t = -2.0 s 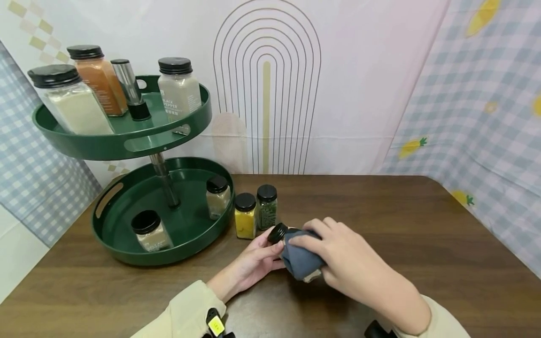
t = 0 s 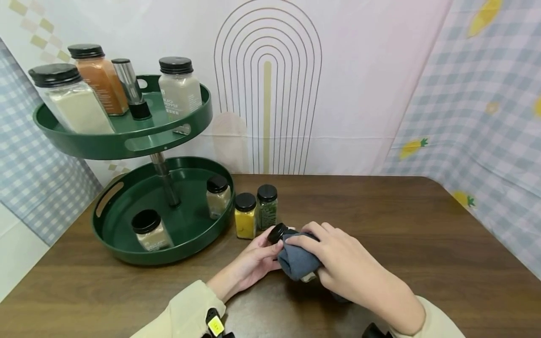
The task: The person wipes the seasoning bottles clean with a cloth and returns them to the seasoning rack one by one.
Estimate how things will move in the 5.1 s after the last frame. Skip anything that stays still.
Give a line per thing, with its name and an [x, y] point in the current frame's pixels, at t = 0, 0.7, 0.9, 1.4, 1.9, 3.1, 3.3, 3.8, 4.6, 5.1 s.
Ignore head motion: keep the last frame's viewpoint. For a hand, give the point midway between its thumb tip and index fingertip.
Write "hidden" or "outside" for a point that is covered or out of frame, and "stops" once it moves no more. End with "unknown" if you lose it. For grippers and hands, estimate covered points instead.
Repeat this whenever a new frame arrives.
black-lidded spice bottle of beige powder: [292, 252] [291, 249] [292, 249] [293, 254] [293, 258] [298, 242] [298, 243] [293, 237] [299, 241] [295, 245]
blue-gray cleaning cloth: [299, 257] [322, 268] [328, 271] [312, 243] [308, 253] [318, 230] [302, 234] [304, 239] [333, 229] [299, 229]
right hand: [304, 250] [330, 261] [337, 266] [320, 237] [313, 248] [323, 225] [303, 233] [308, 239] [335, 220] [298, 229]

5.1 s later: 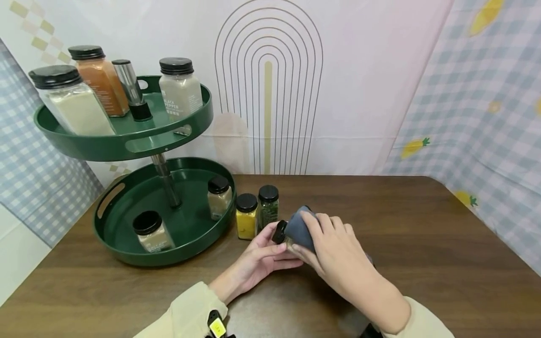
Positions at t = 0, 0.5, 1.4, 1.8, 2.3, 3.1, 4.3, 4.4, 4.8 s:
black-lidded spice bottle of beige powder: [297, 246] [293, 236] [295, 243] [292, 240] [291, 236] [295, 238] [297, 240] [297, 239] [296, 245]
blue-gray cleaning cloth: [301, 230] [312, 229] [303, 224] [294, 231] [300, 236] [340, 221] [339, 236] [346, 233] [309, 224]
left hand: [290, 234] [281, 224] [282, 226] [281, 225] [281, 224] [280, 223] [284, 227] stops
right hand: [300, 229] [317, 233] [315, 225] [293, 236] [298, 238] [333, 228] [338, 241] [342, 237] [307, 231]

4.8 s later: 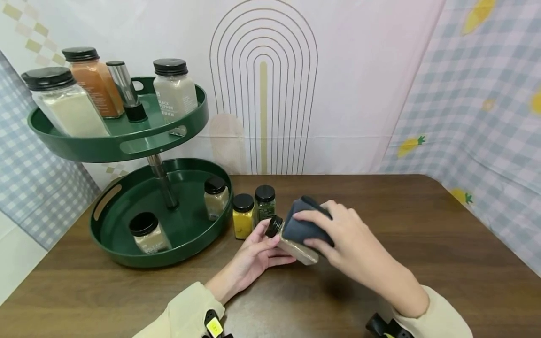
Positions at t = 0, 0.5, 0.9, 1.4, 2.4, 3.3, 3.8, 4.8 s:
black-lidded spice bottle of beige powder: [292, 244] [291, 239] [291, 237] [288, 233] [292, 244] stops
blue-gray cleaning cloth: [305, 223] [307, 238] [321, 241] [329, 237] [298, 241] [340, 248] [304, 239] [327, 248]
left hand: [281, 227] [281, 227] [280, 223] [279, 222] [287, 240] [284, 236] [286, 241] [288, 240]
right hand: [303, 230] [304, 245] [321, 251] [326, 244] [296, 247] [338, 253] [301, 242] [326, 255]

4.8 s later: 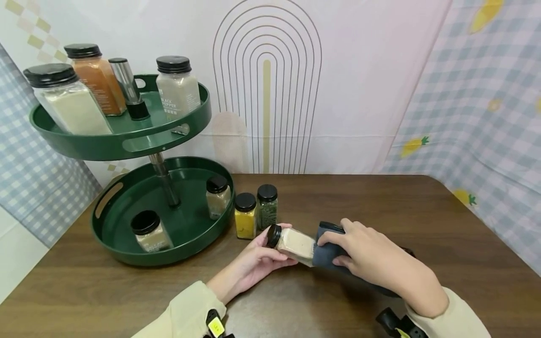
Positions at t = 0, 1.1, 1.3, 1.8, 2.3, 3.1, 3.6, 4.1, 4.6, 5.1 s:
black-lidded spice bottle of beige powder: [294, 245] [295, 247] [295, 245] [293, 243] [292, 246] [289, 233] [287, 234] [293, 251] [293, 245] [295, 246]
blue-gray cleaning cloth: [330, 249] [316, 245] [324, 247] [343, 238] [304, 241] [323, 247] [334, 245] [306, 242] [323, 246] [342, 241]
left hand: [290, 240] [290, 242] [288, 241] [284, 237] [288, 235] [280, 223] [282, 221] [293, 242] [292, 238] [290, 233]
right hand: [328, 255] [312, 249] [319, 251] [337, 246] [302, 245] [317, 256] [326, 252] [304, 246] [321, 252] [336, 247]

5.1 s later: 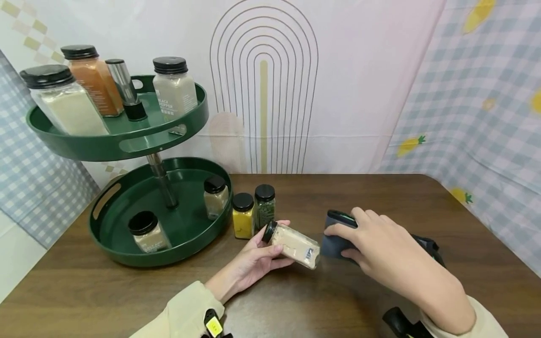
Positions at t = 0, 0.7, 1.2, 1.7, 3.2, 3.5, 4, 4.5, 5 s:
blue-gray cleaning cloth: [339, 239] [305, 241] [328, 253] [334, 244] [334, 243] [319, 238] [306, 243] [308, 247] [319, 253]
right hand: [333, 246] [304, 247] [324, 260] [328, 251] [328, 251] [313, 245] [302, 248] [304, 251] [317, 259]

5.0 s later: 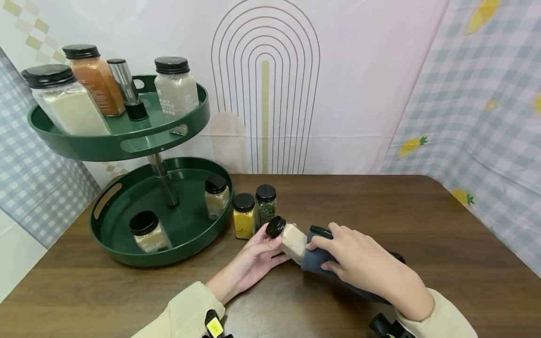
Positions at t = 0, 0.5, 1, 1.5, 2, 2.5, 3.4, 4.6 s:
blue-gray cleaning cloth: [320, 254] [333, 253] [306, 241] [312, 244] [325, 251] [331, 253] [301, 248] [336, 247]
right hand: [318, 260] [326, 260] [304, 245] [310, 249] [323, 256] [328, 260] [299, 253] [331, 254]

